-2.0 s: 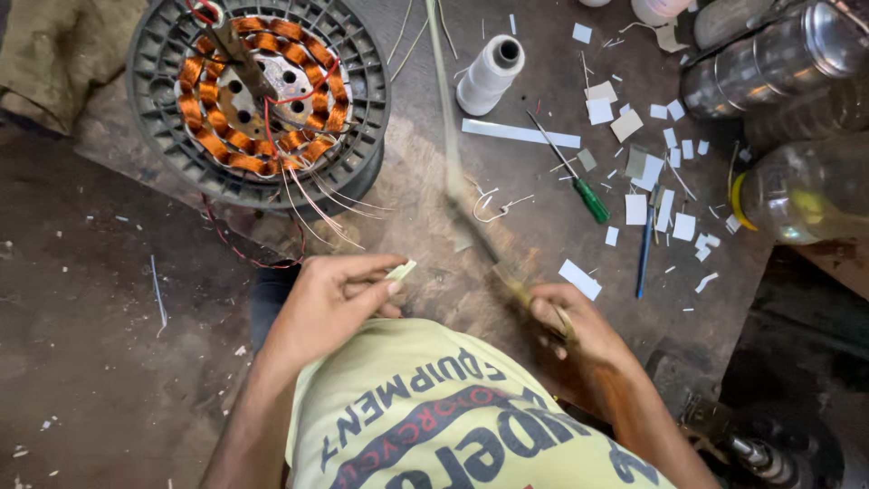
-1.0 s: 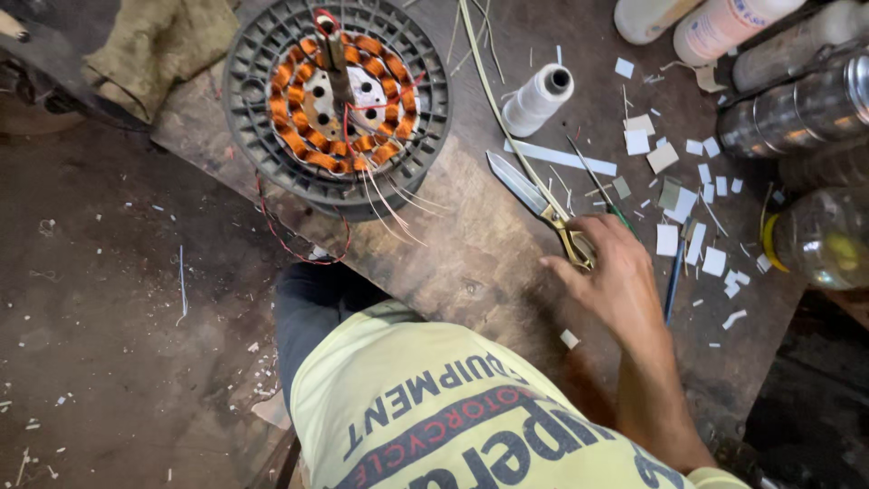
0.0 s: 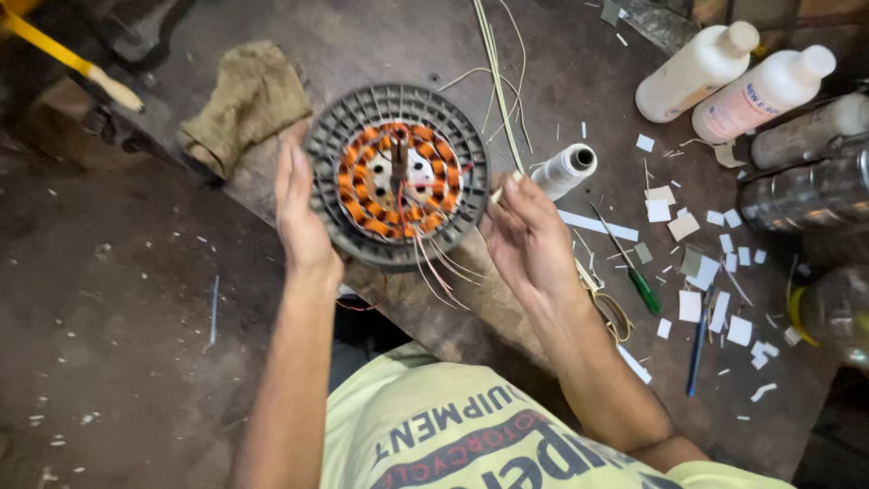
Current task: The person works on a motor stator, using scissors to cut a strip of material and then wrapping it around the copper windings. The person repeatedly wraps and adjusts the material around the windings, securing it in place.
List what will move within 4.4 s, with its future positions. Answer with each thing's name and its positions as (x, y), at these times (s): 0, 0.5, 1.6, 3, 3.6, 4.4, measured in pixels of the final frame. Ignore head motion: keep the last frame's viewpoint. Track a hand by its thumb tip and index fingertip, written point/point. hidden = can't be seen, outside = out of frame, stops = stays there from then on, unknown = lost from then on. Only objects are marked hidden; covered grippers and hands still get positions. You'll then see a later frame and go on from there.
copper-wound stator on grey spool: (398, 177) (444, 275) (443, 263) stops
short cream sleeve piece: (505, 187) (577, 288) hidden (575, 281) (576, 285) (568, 293)
left hand: (299, 155)/(297, 127) (392, 303)/(349, 228) (511, 328)/(509, 318) (522, 336)/(524, 318) (524, 334)/(523, 319) (534, 326)/(526, 316)
right hand: (513, 177)/(503, 182) (573, 301)/(578, 277) (604, 271)/(599, 280) (578, 286)/(587, 264) (574, 294)/(589, 271) (562, 303)/(583, 275)

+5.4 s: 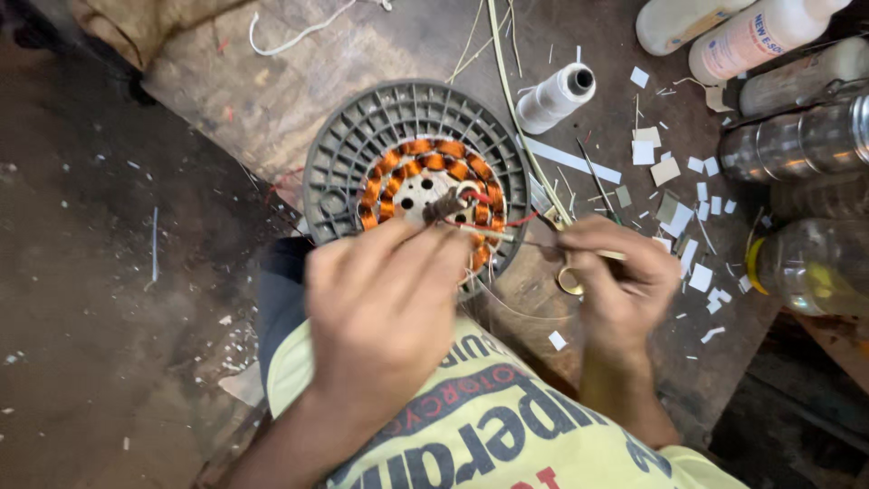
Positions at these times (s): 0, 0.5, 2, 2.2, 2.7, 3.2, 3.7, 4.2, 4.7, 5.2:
short cream sleeve piece: (486, 234) (457, 243) stops
short cream sleeve piece: (608, 254) (690, 231) hidden (608, 187) (548, 194) (551, 193) (541, 210) (515, 218) (468, 239) (465, 239)
left hand: (447, 268)/(461, 234) (438, 294)/(443, 262) (467, 261)/(467, 257) (474, 266)/(470, 251) (479, 271)/(477, 252) (478, 270)/(480, 253) (480, 258)/(478, 247) (481, 251)/(469, 221) (445, 248)/(441, 226) (438, 239)/(439, 224)
right hand: (580, 248)/(575, 243) (670, 238)/(710, 198) (662, 171)/(647, 181) (635, 171)/(632, 149) (559, 197)/(567, 165) (560, 195)/(568, 166) (548, 211)/(559, 187) (512, 222)/(543, 198) (501, 277)/(505, 263) (530, 280)/(527, 243)

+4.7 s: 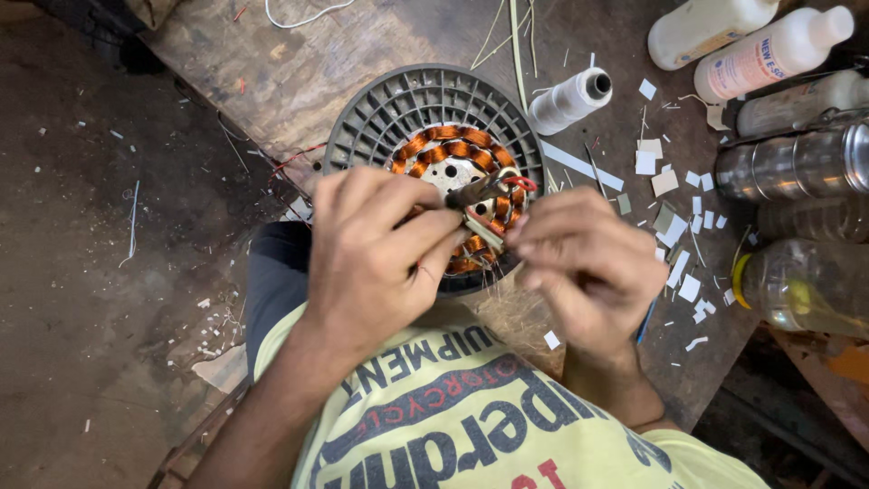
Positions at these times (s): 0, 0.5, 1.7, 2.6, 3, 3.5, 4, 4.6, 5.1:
short cream sleeve piece: hidden hidden hidden (574, 208) (554, 223) (540, 219) (521, 235) (490, 222) (490, 222)
left hand: (459, 238)/(458, 215) (455, 228)/(457, 212) (482, 252)/(484, 234) (497, 264)/(501, 249) (508, 252)/(504, 233) (474, 227)/(480, 217) (441, 268)/(428, 233) (464, 249)/(458, 225) (468, 254)/(472, 230)
right hand: (517, 269)/(521, 256) (541, 276)/(540, 239) outside (581, 215)/(586, 192) (564, 233)/(584, 212) (535, 229)/(567, 206) (535, 263)/(561, 256) (574, 235)/(577, 227) (811, 432)/(836, 394)

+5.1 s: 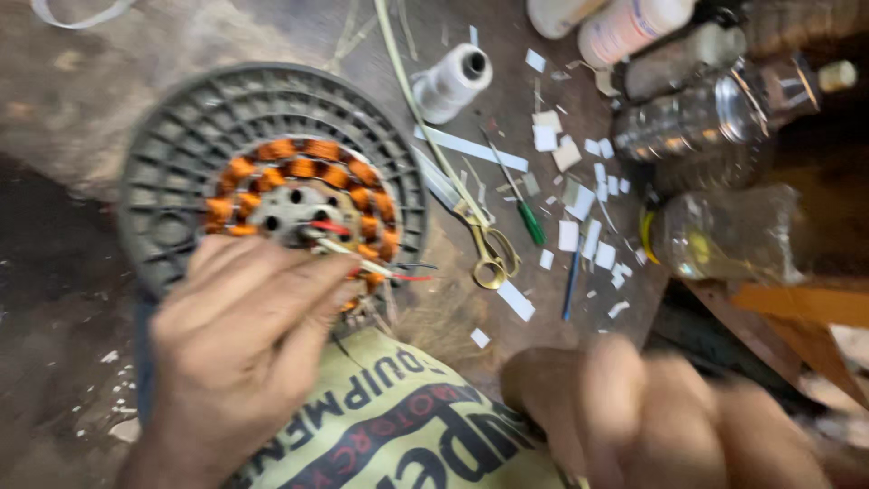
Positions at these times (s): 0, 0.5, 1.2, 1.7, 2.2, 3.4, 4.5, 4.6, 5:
short cream sleeve piece: hidden (457, 206) (467, 218) (463, 215) (460, 229) (408, 239) (345, 273) (357, 268) (357, 241)
left hand: (345, 287)/(342, 261) (363, 289)/(364, 269) (372, 288)/(374, 264) (398, 295)/(401, 257) (401, 282)/(402, 258) (355, 266)/(348, 245) (325, 313)/(331, 299) (318, 310)/(333, 290) (324, 316)/(355, 268)
right hand: (713, 441)/(730, 399) (464, 211)/(480, 183) (466, 223)/(498, 201) (465, 221)/(488, 193) (464, 234)/(487, 206) (389, 243)/(439, 184) (409, 333)/(407, 274) (411, 344)/(395, 287) (415, 246)/(412, 236)

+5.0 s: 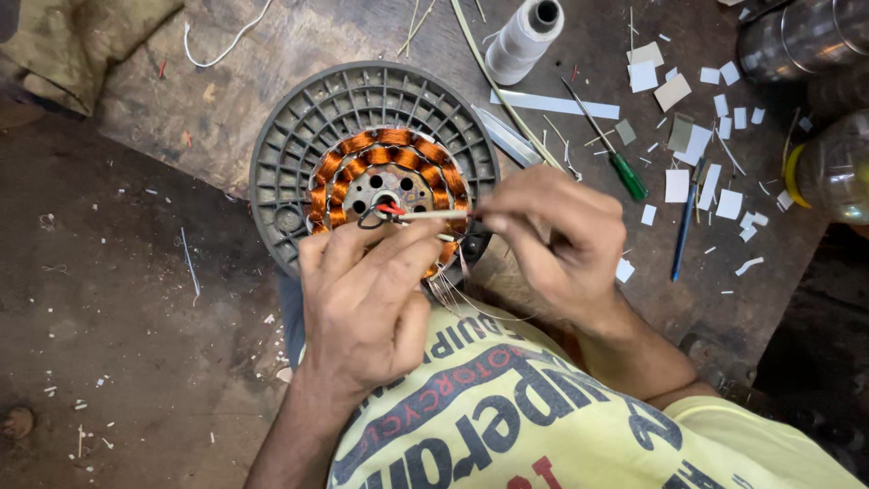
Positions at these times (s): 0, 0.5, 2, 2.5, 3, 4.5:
short cream sleeve piece: (434, 215) (437, 210) (408, 230) (400, 232) (400, 235) (403, 224)
left hand: (413, 282)/(434, 240) (440, 294)/(453, 238) (473, 267)/(479, 241) (456, 277)/(472, 252) (449, 284)/(468, 246) (474, 272)/(484, 239)
right hand: (491, 215)/(486, 205) (508, 201)/(496, 191) (501, 260)/(505, 240) (496, 269)/(506, 262) (488, 243)/(490, 245) (511, 241)/(507, 241)

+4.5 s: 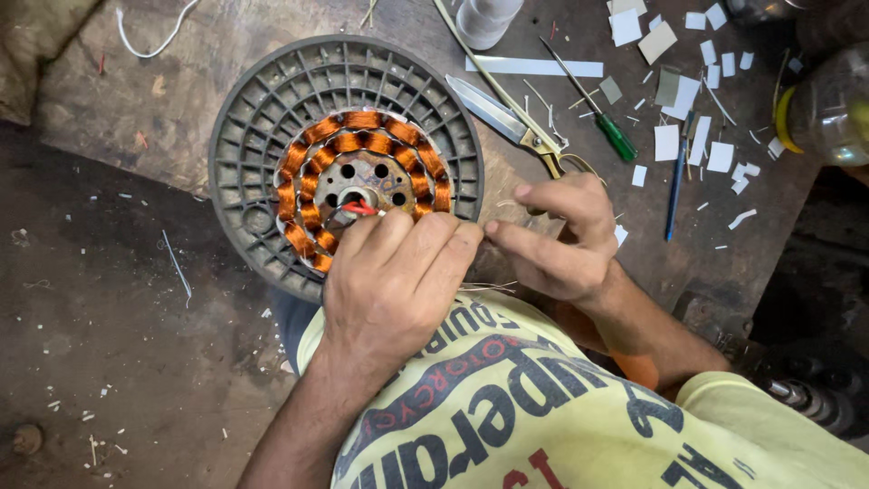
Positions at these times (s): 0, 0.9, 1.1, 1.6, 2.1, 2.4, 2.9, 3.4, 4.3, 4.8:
right hand: (499, 218)/(495, 220) (489, 234)/(494, 229) (489, 261)/(485, 249) (489, 248)/(495, 226) (492, 243)/(508, 225) (505, 242)/(493, 251) (507, 235)/(492, 257) (504, 259)/(499, 252) (503, 254)/(499, 244) (506, 247)/(498, 251)

